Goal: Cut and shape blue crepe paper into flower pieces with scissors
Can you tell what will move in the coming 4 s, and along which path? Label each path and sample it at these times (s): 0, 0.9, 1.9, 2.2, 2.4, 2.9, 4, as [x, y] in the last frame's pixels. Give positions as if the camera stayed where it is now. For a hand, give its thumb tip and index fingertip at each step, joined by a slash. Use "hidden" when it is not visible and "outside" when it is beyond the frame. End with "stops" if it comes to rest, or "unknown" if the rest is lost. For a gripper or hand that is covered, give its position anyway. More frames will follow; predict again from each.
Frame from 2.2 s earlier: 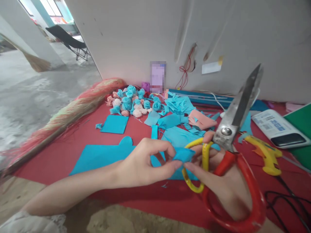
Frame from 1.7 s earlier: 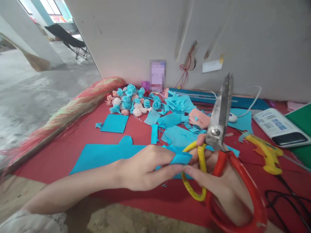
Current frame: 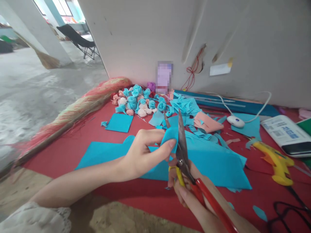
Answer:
scissors with red and yellow handles: hidden [187, 168] [196, 167] [213, 155] [184, 166] hidden [189, 170]
small folded blue crepe paper piece: [170, 138] [174, 139] [168, 128] [168, 128] [167, 128] [170, 139] [173, 142]
left hand: [176, 141]/[169, 161] [178, 143]/[172, 165] [165, 130]/[154, 149] [165, 130]/[154, 149] [168, 130]/[164, 148] [173, 140]/[162, 159] [177, 144]/[167, 165]

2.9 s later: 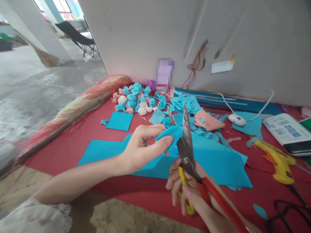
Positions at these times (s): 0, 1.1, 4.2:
small folded blue crepe paper piece: [171, 137] [174, 140] [163, 142]
left hand: [174, 138]/[163, 158] [178, 142]/[168, 163] [169, 151]/[152, 166]

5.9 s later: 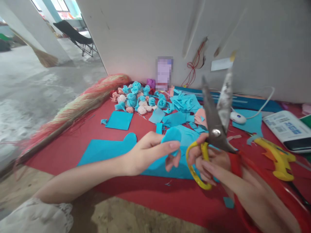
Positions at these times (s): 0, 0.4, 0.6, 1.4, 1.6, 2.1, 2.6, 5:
scissors with red and yellow handles: hidden [220, 141] [219, 139] [223, 138] [212, 140] [216, 139] [188, 160] [188, 159]
small folded blue crepe paper piece: [172, 138] [187, 168] [187, 170] [192, 169] [188, 175] [188, 165] [162, 124] [169, 134]
left hand: [180, 145]/[174, 170] [195, 178]/[180, 189] [189, 159]/[182, 167] [192, 169]/[187, 168] [192, 176]/[186, 176] [192, 174]/[181, 191] [171, 126]/[167, 146] [173, 133]/[161, 152]

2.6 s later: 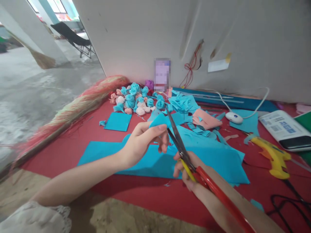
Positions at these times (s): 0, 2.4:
small folded blue crepe paper piece: [160, 125] [167, 135]
left hand: [168, 127]/[165, 146] [171, 133]/[159, 153]

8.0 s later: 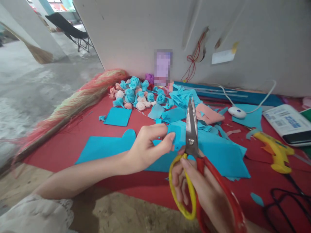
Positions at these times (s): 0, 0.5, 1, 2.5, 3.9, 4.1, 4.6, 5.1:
scissors with red and yellow handles: [191, 148] [213, 129] [225, 127] [211, 136] [182, 158] stops
small folded blue crepe paper piece: [174, 137] [186, 163] [190, 170] [182, 161] [163, 124] [164, 127] [168, 133] [169, 134]
left hand: [175, 134]/[164, 154] [187, 158]/[172, 177] [189, 162]/[196, 195] [182, 153]/[172, 168] [168, 124]/[158, 146] [171, 125]/[164, 149] [174, 131]/[167, 153] [174, 132]/[167, 153]
right hand: [179, 158]/[177, 184] [188, 153]/[190, 151] [195, 155]/[195, 156] [180, 159]/[184, 157] [174, 181]/[167, 181] [175, 178]/[167, 179] [171, 172]/[168, 174] [170, 167]/[170, 175]

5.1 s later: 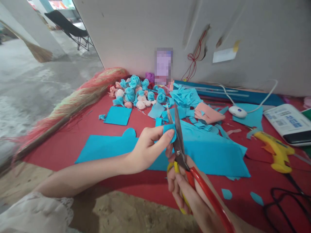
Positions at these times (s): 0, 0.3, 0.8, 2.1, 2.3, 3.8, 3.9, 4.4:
scissors with red and yellow handles: [181, 159] [186, 154] [213, 130] [223, 129] [209, 131] [196, 136] stops
small folded blue crepe paper piece: [170, 133] [171, 135] [179, 148] [188, 155] [183, 147] [192, 162] stops
left hand: [175, 131]/[168, 152] [176, 133]/[168, 153] [183, 147]/[169, 162] [189, 160]/[181, 162] [184, 140]/[174, 147] [193, 174]/[175, 176] [193, 176]/[175, 177] [195, 180]/[176, 172]
right hand: [170, 166]/[171, 174] [170, 164]/[168, 165] [183, 153]/[185, 147] [190, 154]/[196, 135] [191, 139]/[194, 131] [190, 159]/[187, 154] [190, 159]/[186, 155] [185, 157]/[182, 153]

